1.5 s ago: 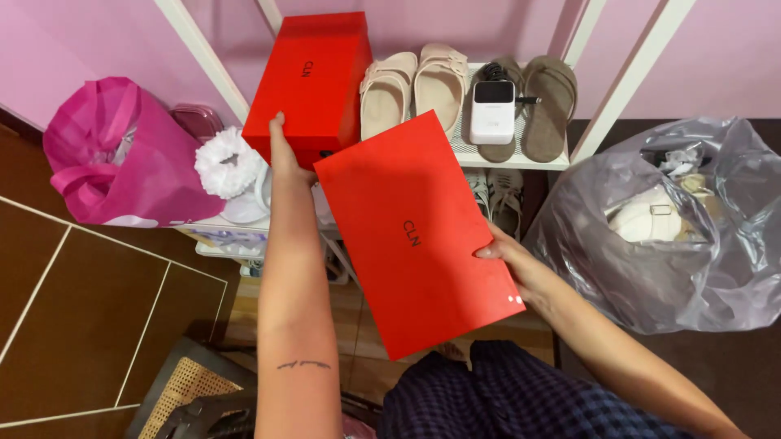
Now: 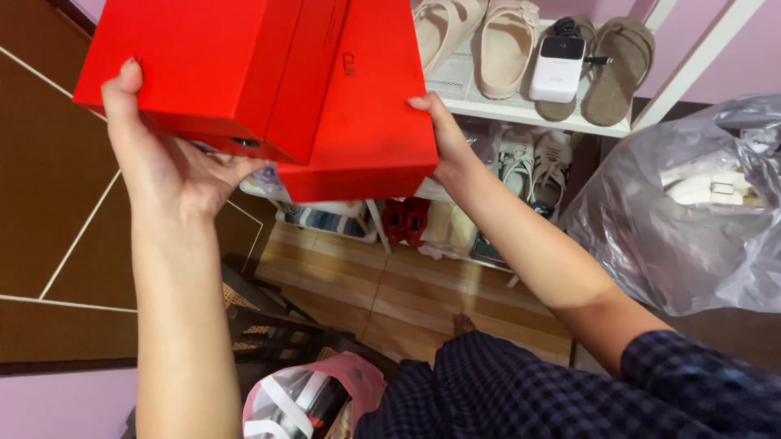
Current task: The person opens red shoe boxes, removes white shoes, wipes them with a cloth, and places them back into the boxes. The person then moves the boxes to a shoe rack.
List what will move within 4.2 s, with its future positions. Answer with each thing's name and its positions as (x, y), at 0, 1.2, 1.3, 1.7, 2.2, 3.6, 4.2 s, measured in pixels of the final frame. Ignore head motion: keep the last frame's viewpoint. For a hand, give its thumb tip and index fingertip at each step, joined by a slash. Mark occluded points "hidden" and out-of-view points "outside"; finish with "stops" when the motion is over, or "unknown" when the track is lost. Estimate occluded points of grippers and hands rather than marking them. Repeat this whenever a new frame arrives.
wide red CLN shoe box: (366, 104) (381, 74) (381, 72) (400, 91) (378, 118) (379, 125) (385, 157)
red CLN shoe box with white label: (214, 67) (225, 85) (227, 90) (286, 104) (321, 70) (348, 56) (367, 74)
left hand: (131, 72)/(177, 62) (147, 82)/(186, 63) (156, 89)/(202, 76) (221, 130)/(262, 125) (263, 40)/(289, 50) (320, 94)/(317, 91) (307, 137)/(310, 127)
right hand: (417, 100)/(384, 94) (403, 22)/(386, 27) (404, 25)/(387, 31) (423, 55)/(422, 42) outside (420, 83)/(435, 65) (450, 53)/(458, 38)

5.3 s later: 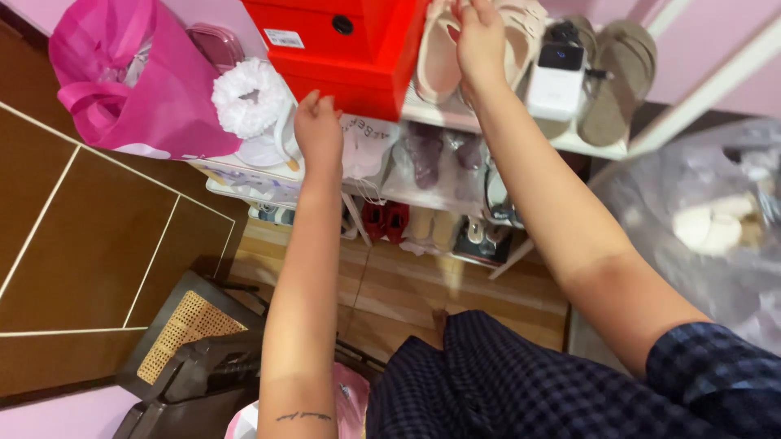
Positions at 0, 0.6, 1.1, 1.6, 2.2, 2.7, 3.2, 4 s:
narrow red CLN shoe box: hidden outside outside outside outside (719, 309) (501, 237) (306, 9)
medium red CLN shoe box: hidden outside outside outside outside (758, 284) (597, 259) outside
left hand: (326, 93)/(327, 88) (599, 94)/(592, 142) (735, 241)/(718, 238) (742, 272)/(686, 219) (670, 230)/(626, 198) (575, 245)/(564, 238) (437, 226)/(445, 227) (286, 45)/(306, 51)
right hand: (462, 5)/(450, 5) (728, 106)/(688, 125) outside (779, 265)/(772, 245) (766, 274)/outside (706, 262)/(674, 249) (564, 228)/(536, 219) outside

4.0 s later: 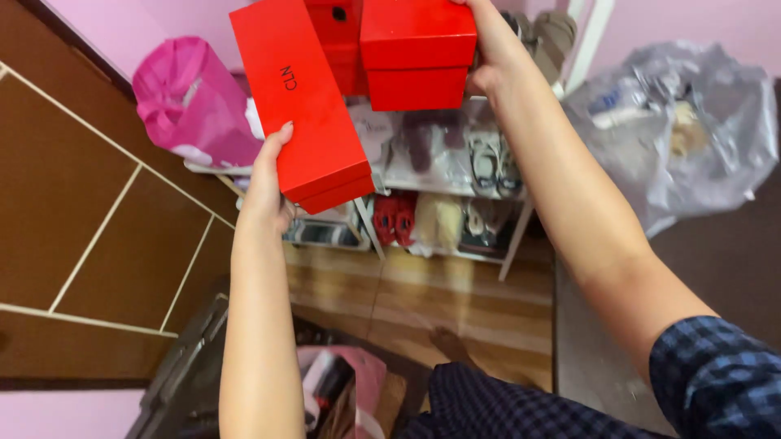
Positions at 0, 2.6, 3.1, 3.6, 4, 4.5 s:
narrow red CLN shoe box: (299, 104) (262, 126) (381, 222) (485, 82) (531, 95) (465, 133)
medium red CLN shoe box: (417, 49) hidden outside stops
left hand: (286, 129)/(304, 132) (247, 151)/(268, 148) (331, 264)/(355, 266) (445, 145)/(455, 143) (449, 122)/(427, 127) (378, 125)/(359, 144)

